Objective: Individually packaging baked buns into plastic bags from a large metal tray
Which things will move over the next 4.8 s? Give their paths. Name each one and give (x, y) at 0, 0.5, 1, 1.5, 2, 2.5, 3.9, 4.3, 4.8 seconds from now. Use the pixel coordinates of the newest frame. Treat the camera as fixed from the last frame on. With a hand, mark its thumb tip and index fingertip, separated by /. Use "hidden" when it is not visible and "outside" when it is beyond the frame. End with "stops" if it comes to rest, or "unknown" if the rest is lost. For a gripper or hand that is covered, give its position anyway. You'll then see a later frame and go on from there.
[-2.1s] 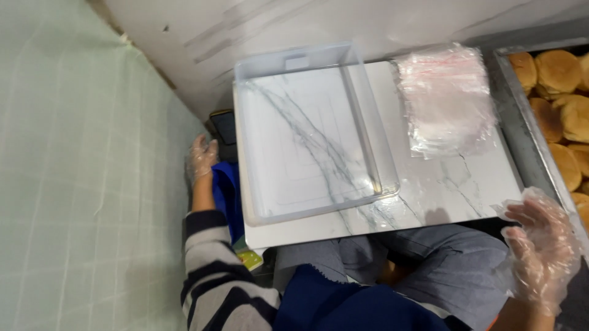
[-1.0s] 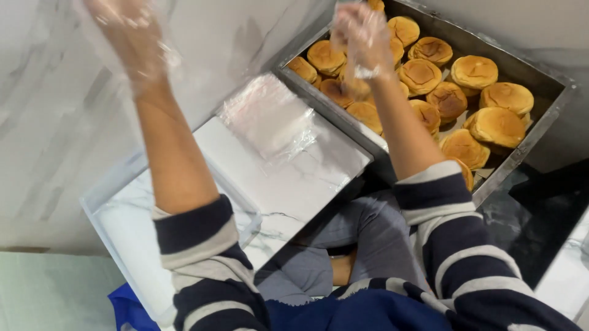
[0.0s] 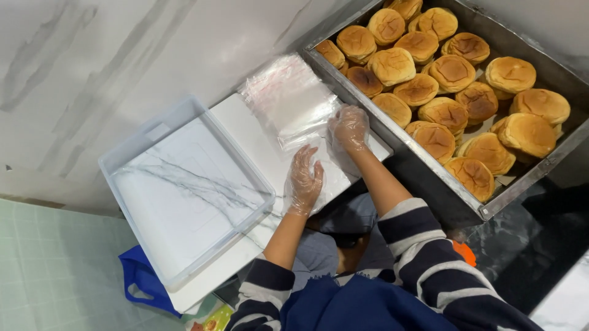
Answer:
clear plastic bag: hidden hidden hidden (283, 106) (282, 103) (306, 117) (366, 185) (338, 164) (338, 140)
left hand: (318, 163)/(317, 150) (310, 169)/(306, 154) (303, 170)/(300, 158) (302, 169)/(289, 152) (298, 167)/(284, 150) (295, 138)/(287, 130) (334, 206)/(346, 195) (297, 163)/(308, 161) (307, 131)/(315, 128)
right hand: (328, 121)/(340, 117) (313, 126)/(333, 120) (322, 124)/(330, 122) (317, 111)/(318, 103) (310, 104)/(313, 107) (333, 112)/(336, 113) (392, 168)/(391, 165) (372, 148)/(373, 144) (374, 125)/(376, 118)

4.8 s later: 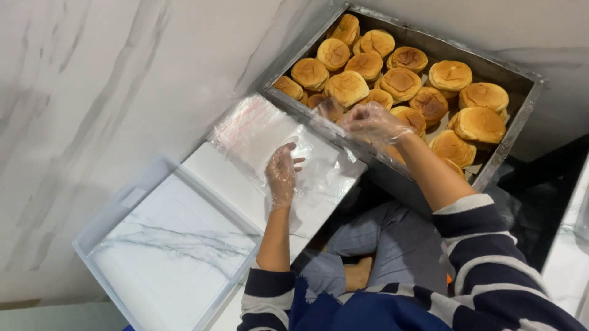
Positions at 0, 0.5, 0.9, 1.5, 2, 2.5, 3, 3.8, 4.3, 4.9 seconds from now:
clear plastic bag: (318, 152) (330, 155) (327, 143) (318, 141) (314, 142) (314, 151) (322, 138) (322, 139) (325, 142) (317, 145)
left hand: (286, 150)/(292, 145) (294, 151)/(303, 148) (297, 146)/(304, 138) (297, 145)/(304, 137) (289, 147)/(294, 136) (283, 147)/(290, 133) (282, 138)/(289, 125) (286, 134)/(294, 121) (294, 137)/(298, 123) (281, 138)/(288, 124)
right hand: (347, 130)/(347, 124) (364, 136)/(366, 131) (359, 125)/(359, 120) (349, 126)/(345, 123) (349, 118)/(346, 118) (343, 131)/(338, 130) (351, 119)/(337, 121) (360, 107)/(336, 107) (348, 124)/(339, 127) (346, 124)/(330, 125)

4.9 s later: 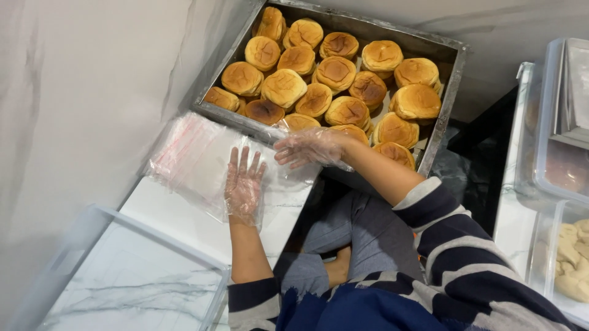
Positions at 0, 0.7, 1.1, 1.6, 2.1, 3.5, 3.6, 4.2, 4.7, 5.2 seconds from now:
clear plastic bag: (267, 165) (261, 173) (261, 173) (262, 177) (264, 178) (259, 174) (258, 172) (260, 161) (258, 168) (262, 173)
left hand: (229, 166)/(234, 149) (223, 169)/(225, 152) (218, 170)/(223, 161) (215, 173)/(220, 169) (217, 172)/(221, 170) (213, 172)/(217, 159) (211, 170)/(216, 156) (225, 164)/(230, 147) (219, 168)/(221, 149) (221, 167)/(231, 147)
right hand: (290, 139)/(275, 142) (285, 145)/(269, 141) (282, 138)/(265, 144) (301, 110)/(289, 114) (342, 132)/(352, 129) (275, 143)/(273, 138) (272, 146)/(271, 139) (273, 134)/(258, 133) (271, 121)/(252, 138) (278, 154)/(256, 149)

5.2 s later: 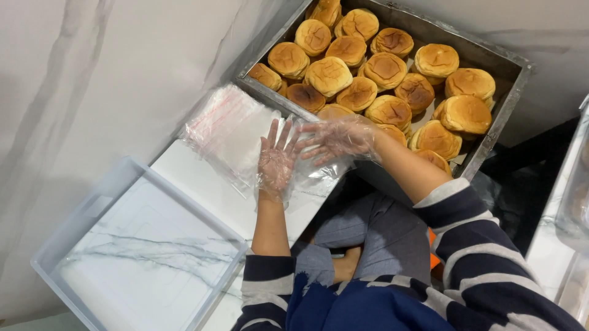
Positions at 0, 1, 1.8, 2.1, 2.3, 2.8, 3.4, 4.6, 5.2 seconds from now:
golden baked bun: (391, 136) (391, 136) (385, 136) (392, 131) (400, 108) (395, 111) (353, 101) (310, 139) (289, 137)
left hand: (261, 138)/(273, 121) (254, 141)/(268, 131) (252, 140)/(259, 138) (251, 140)/(259, 137) (252, 142)/(260, 139) (252, 142)/(259, 139) (250, 141)/(260, 138) (272, 139)/(283, 129) (266, 139)/(277, 133)
right hand: (320, 135)/(297, 127) (315, 133)/(289, 134) (388, 140)/(398, 125) (386, 134)/(396, 108) (396, 105)/(404, 82) (396, 113)/(408, 102) (359, 95)/(364, 89) (323, 126)/(322, 118) (355, 88)/(338, 98)

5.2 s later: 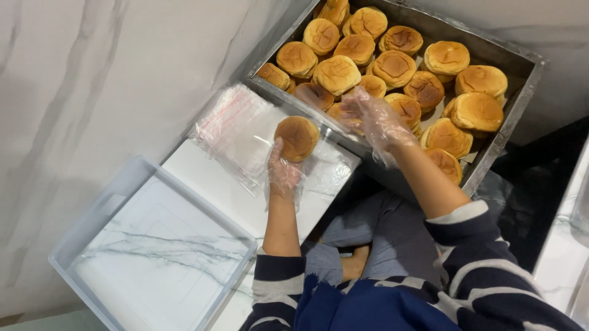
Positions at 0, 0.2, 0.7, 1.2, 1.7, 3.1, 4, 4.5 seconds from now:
golden baked bun: (296, 138) (296, 134) (319, 142) (320, 153) (323, 150) (319, 153) stops
clear plastic bag: (304, 143) (303, 139) (319, 145) (319, 151) (322, 148) (318, 153) stops
left hand: (273, 140)/(284, 133) (274, 137)/(283, 132) (272, 144)/(291, 133) (291, 143)/(295, 142) (290, 148)/(289, 151) (285, 149)/(282, 153) (290, 162)/(291, 153) (288, 158)/(290, 151)
right hand: (362, 87)/(346, 98) (350, 128)/(347, 126) (352, 124)/(355, 121) (345, 126)/(349, 127) (342, 129)/(345, 129) (347, 140)/(346, 137) (345, 139)/(340, 132) (345, 139)/(338, 132)

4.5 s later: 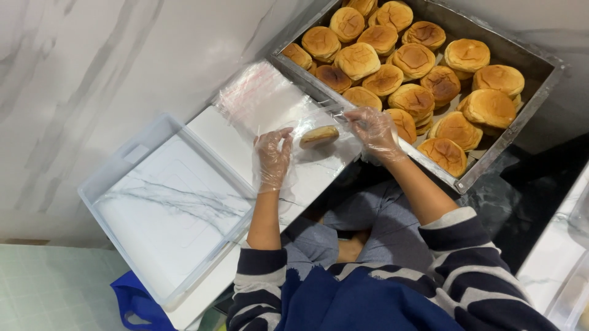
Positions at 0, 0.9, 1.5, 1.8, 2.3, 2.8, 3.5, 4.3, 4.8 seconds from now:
golden baked bun: (319, 137) (293, 147) (145, 192) (125, 189) (119, 190) (127, 192) stops
clear plastic bag: (318, 135) (292, 147) (145, 193) (125, 188) (119, 189) (127, 194) stops
clear plastic bag: hidden hidden hidden hidden hidden (249, 103) (245, 101) (264, 110) (304, 80)
left hand: (291, 137)/(293, 130) (252, 128)/(254, 129) (119, 188)/(111, 198) (117, 196)/(75, 193) (105, 193)/(68, 204) (81, 192)/(75, 197) (83, 163)/(20, 157) (221, 172)/(191, 148) (332, 139)/(295, 102)
right hand: (349, 123)/(343, 115) (319, 117)/(322, 116) (301, 130)/(297, 124) (304, 128)/(300, 124) (303, 132)/(300, 131) (304, 113)/(305, 107) (259, 119)/(258, 122) (278, 93)/(277, 93) (334, 84)/(335, 83)

